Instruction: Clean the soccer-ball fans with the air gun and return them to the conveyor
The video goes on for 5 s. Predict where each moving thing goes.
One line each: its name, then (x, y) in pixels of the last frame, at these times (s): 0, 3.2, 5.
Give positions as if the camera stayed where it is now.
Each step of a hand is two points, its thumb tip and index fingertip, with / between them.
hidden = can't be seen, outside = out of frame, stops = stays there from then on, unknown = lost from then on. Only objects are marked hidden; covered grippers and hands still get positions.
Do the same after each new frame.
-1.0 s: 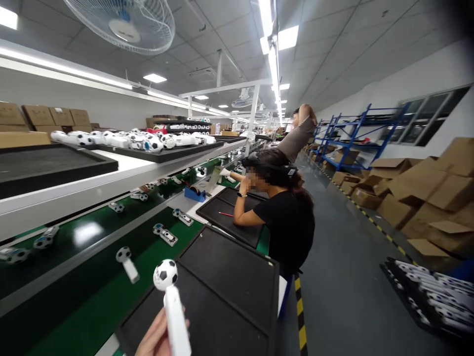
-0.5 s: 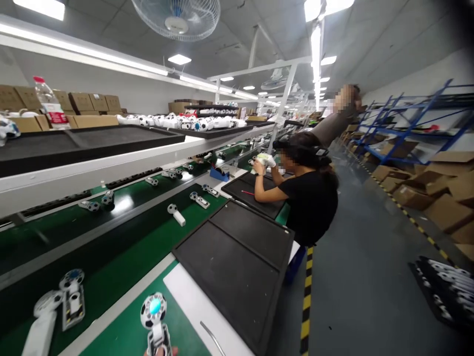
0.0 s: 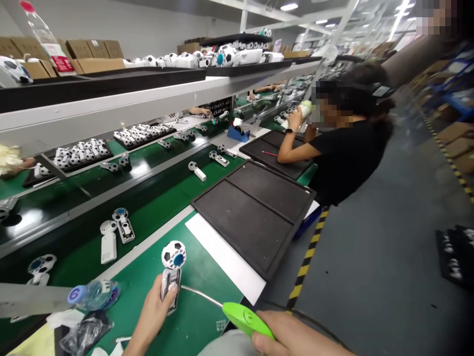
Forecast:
soccer-ball fan: (172, 272) (209, 165) (209, 165)
soccer-ball fan: (123, 225) (183, 229) (198, 165)
soccer-ball fan: (109, 240) (109, 240) (172, 191)
left hand: (176, 283)/(174, 279) (184, 245)/(180, 246) (178, 198)/(173, 199)

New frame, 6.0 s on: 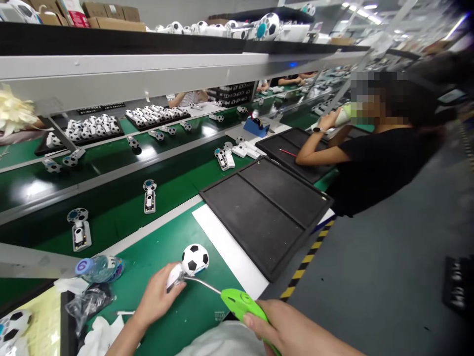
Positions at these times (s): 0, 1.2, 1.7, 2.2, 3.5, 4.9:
green air gun: (243, 307) (226, 232) (226, 232) hidden (266, 269) (250, 270)
soccer-ball fan: (187, 267) (191, 167) (212, 155) stops
soccer-ball fan: (150, 196) (150, 196) (177, 183) (188, 235) (193, 220) (201, 231)
left hand: (184, 280)/(183, 267) (189, 179)/(187, 184) (181, 188)/(177, 192) (189, 248)/(185, 247) (179, 228)/(194, 239) (196, 251)/(193, 246)

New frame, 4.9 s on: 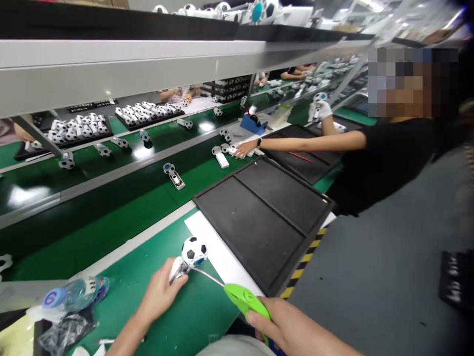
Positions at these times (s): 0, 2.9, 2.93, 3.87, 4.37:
green air gun: (246, 302) (246, 331) (247, 337) (259, 326) (228, 271)
soccer-ball fan: (187, 260) (181, 183) stops
soccer-ball fan: hidden (177, 276) (181, 280) (180, 287) (174, 284)
left hand: (186, 273)/(183, 266) (175, 291)/(173, 280) (177, 296)/(177, 283) (158, 299)/(156, 280) (154, 306)/(158, 289)
right hand: (246, 311)/(258, 334) (252, 353)/outside (252, 353)/outside (255, 332)/outside (223, 275)/(227, 285)

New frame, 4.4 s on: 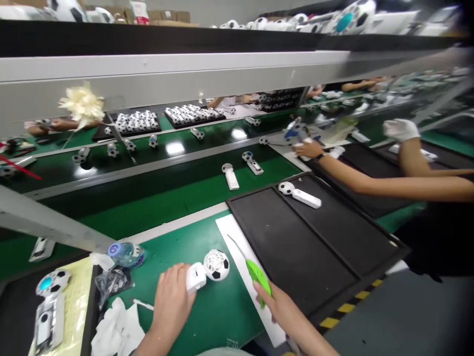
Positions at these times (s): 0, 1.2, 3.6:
green air gun: (258, 278) (229, 259) (229, 259)
soccer-ball fan: (205, 271) outside hidden
white cloth: (118, 329) outside outside
left hand: (187, 283)/(191, 270) outside unknown
right hand: (255, 279)/(256, 292) (98, 346)/(100, 349) outside

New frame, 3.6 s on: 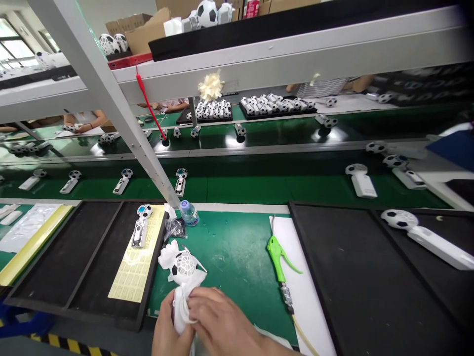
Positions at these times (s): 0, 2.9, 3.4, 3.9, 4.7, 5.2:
green air gun: (278, 257) hidden hidden hidden (284, 264) outside
soccer-ball fan: hidden (317, 162) (330, 165) stops
soccer-ball fan: (426, 238) (426, 238) (415, 228) (292, 247) (234, 250) (233, 241)
white cloth: (185, 305) hidden hidden hidden (184, 252) (184, 252)
right hand: (194, 320)/(191, 322) (303, 175)/(319, 170) (448, 238)/(460, 232) (348, 260)/(305, 257) (294, 288)/(298, 269) outside

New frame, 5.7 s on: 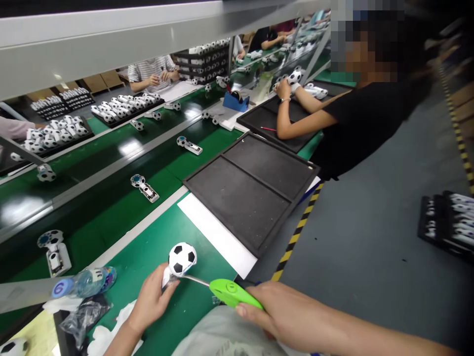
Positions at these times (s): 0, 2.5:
green air gun: (233, 295) (234, 265)
soccer-ball fan: (176, 265) (173, 235)
left hand: (177, 280)/(174, 269) (174, 245)/(172, 245)
right hand: (237, 305)/(257, 325) (234, 274)/(245, 299)

